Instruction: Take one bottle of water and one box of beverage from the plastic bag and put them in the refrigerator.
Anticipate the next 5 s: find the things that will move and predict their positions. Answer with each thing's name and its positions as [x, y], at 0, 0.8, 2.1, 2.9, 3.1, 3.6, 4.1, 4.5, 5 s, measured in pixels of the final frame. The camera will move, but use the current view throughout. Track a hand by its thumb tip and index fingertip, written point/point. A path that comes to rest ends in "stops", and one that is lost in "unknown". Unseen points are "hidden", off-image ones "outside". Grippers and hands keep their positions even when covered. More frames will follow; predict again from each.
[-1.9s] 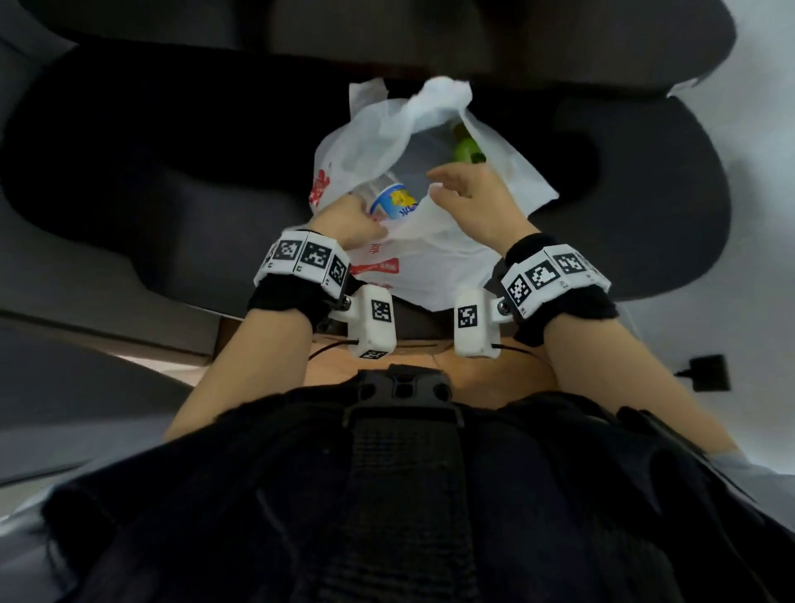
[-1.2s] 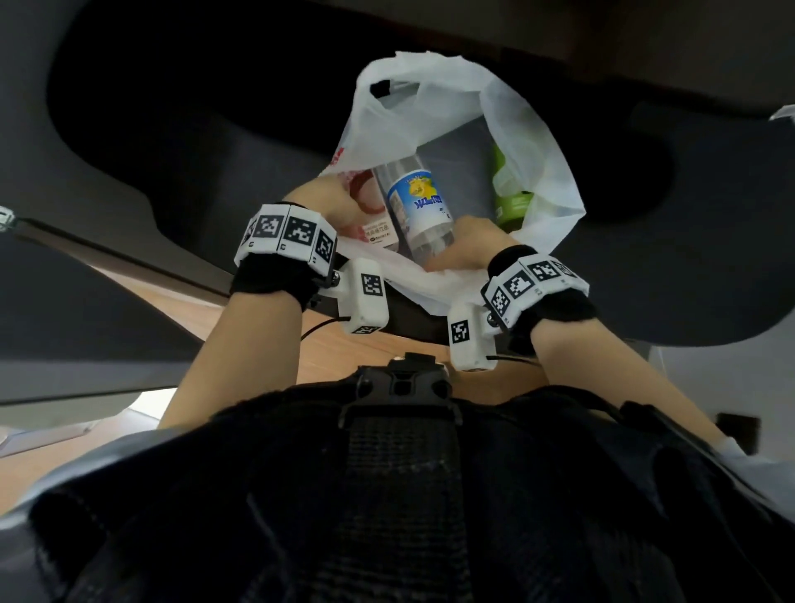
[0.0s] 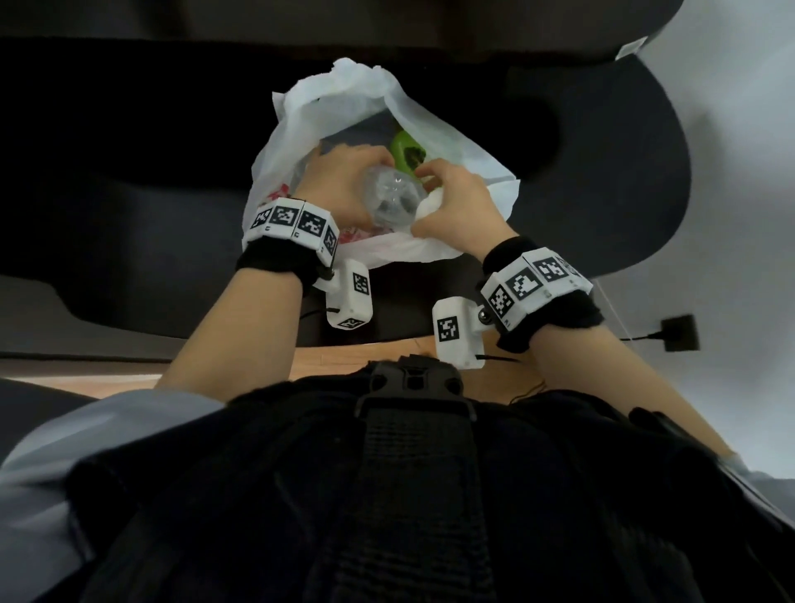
clear water bottle with blue label: [395, 196] [303, 106] [201, 134] outside outside outside outside outside outside
red and white lychee drink carton: [295, 230] [295, 230] [331, 89] outside outside outside outside outside outside
left hand: [385, 227]/[389, 171] [327, 131]/[301, 63] [255, 140]/[194, 93] outside outside outside outside outside outside
right hand: [411, 226]/[418, 172] [381, 206]/[381, 198] [324, 160]/[362, 134] outside outside outside outside outside outside

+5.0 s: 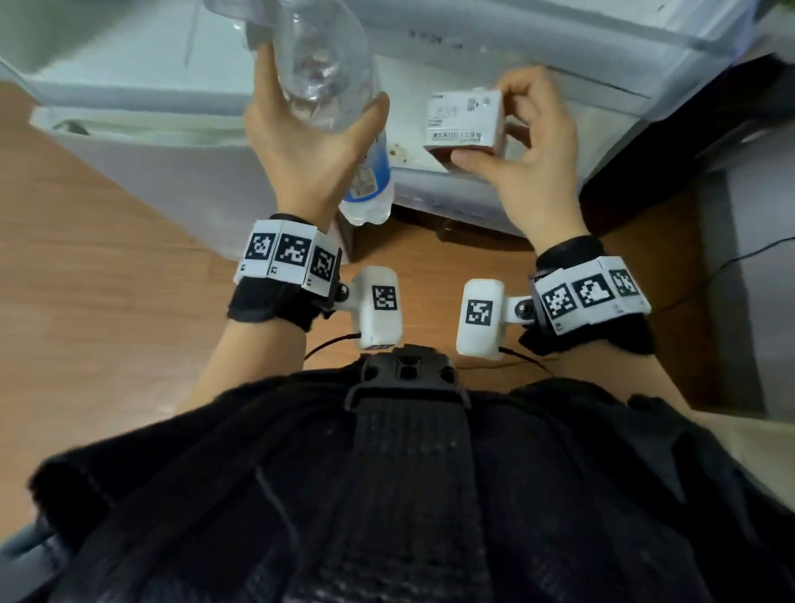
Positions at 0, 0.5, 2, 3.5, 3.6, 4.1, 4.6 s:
clear water bottle with blue label: [338, 106] [403, 96] [190, 104] outside outside outside outside
red and white lychee drink carton: [463, 127] [560, 145] [528, 190] stops
left hand: [378, 96]/[308, 56] [445, 91]/[391, 45] [216, 105]/[163, 51] outside outside outside outside
right hand: [447, 151]/[495, 100] [539, 163]/[593, 125] [292, 175]/[273, 161] outside outside outside outside

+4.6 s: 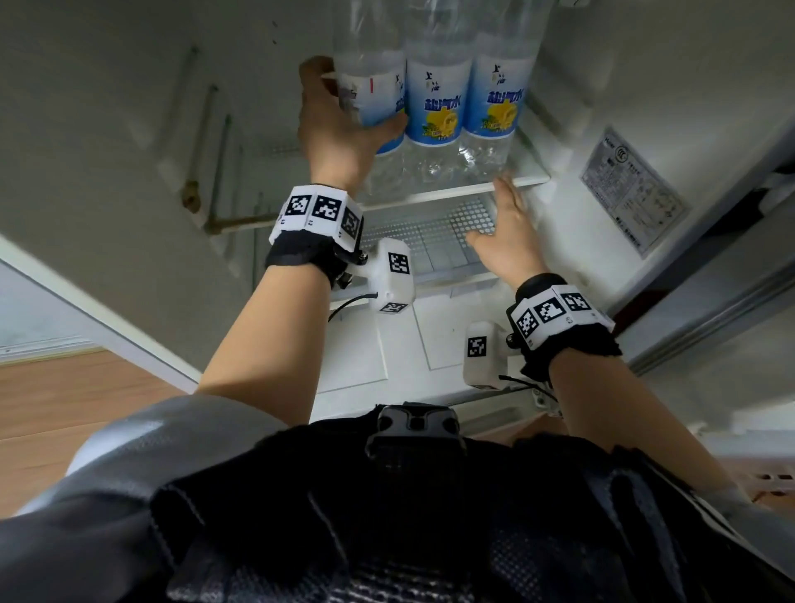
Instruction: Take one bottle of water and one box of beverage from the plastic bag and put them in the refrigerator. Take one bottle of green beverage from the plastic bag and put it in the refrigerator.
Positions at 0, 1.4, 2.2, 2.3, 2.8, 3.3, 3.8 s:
left hand: [407, 122]/[337, 82] [410, 156]/[310, 114] outside outside outside outside outside
right hand: [471, 231]/[498, 177] [470, 247]/[496, 187] outside outside outside outside outside

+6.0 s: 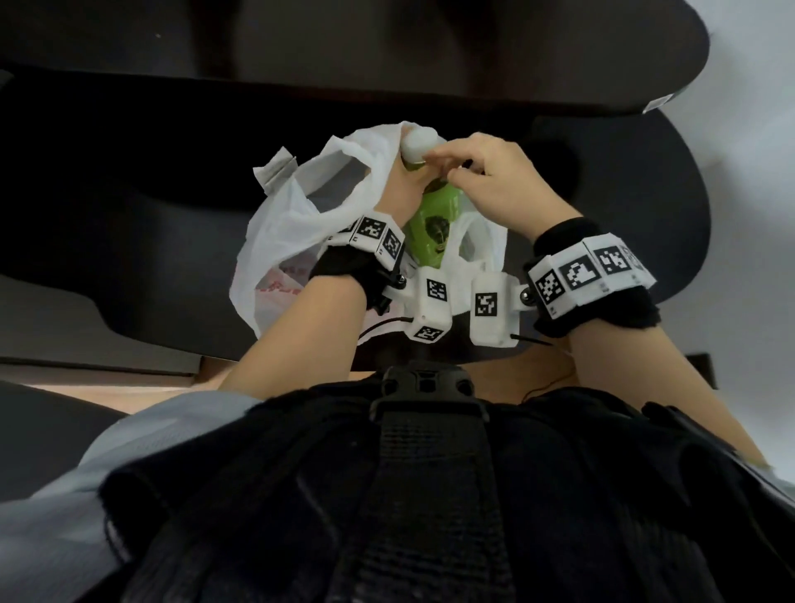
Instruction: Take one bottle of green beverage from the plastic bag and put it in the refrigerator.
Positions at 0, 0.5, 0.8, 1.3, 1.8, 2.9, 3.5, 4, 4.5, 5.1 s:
white plastic bag with red print: [348, 224] [348, 224] [361, 246] [10, 585] stops
green beverage bottle with white cap: hidden [432, 197] [458, 199] outside outside outside outside outside outside outside
right hand: [456, 170]/[426, 154] [457, 168]/[452, 155] [431, 261]/[452, 203] outside/[160, 497] outside outside outside outside outside outside

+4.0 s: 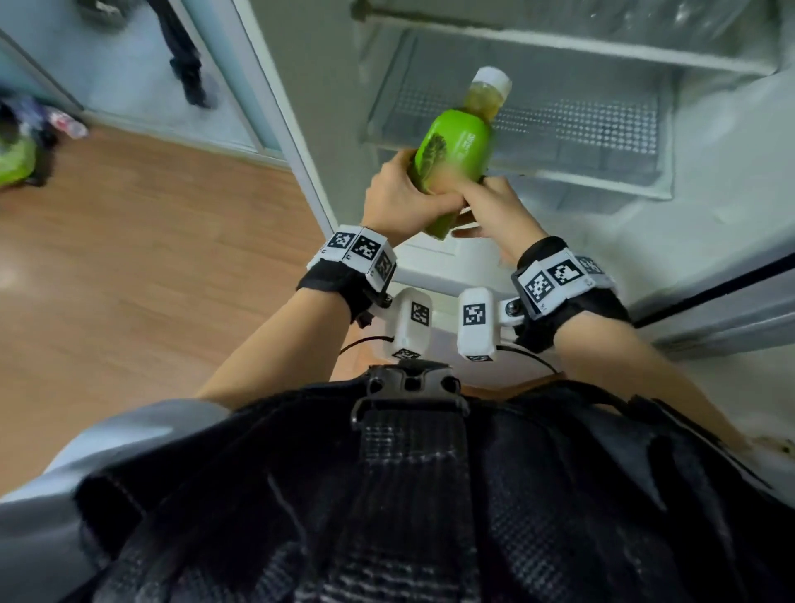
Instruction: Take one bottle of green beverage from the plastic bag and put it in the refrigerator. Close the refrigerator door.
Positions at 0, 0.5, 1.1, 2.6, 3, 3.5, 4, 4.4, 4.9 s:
green beverage bottle with white cap: [455, 149] [435, 94] [408, 67] hidden hidden hidden hidden hidden hidden
grey refrigerator door with shelves: [745, 392] [745, 392] [745, 392] [745, 392] [745, 392] outside outside outside [771, 487]
left hand: [468, 190]/[438, 164] [462, 117]/[416, 111] [423, 100]/[400, 66] outside outside unknown
right hand: [434, 167]/[433, 189] [488, 170]/[495, 167] [495, 191]/[498, 187] outside outside outside outside outside unknown

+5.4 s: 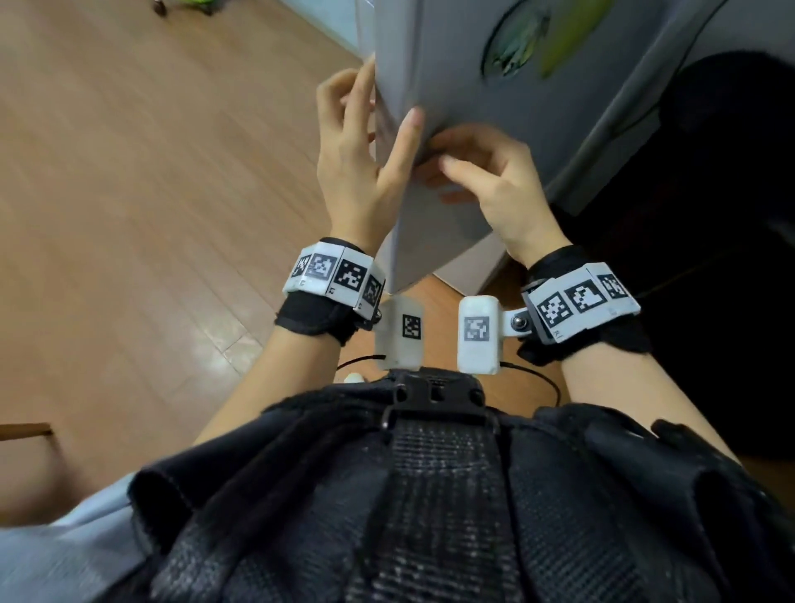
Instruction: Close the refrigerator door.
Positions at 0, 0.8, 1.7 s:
grey refrigerator door with shelves: [509, 106] [482, 7] [552, 8]
left hand: [410, 108]/[375, 68] outside outside
right hand: [441, 161]/[430, 148] outside outside

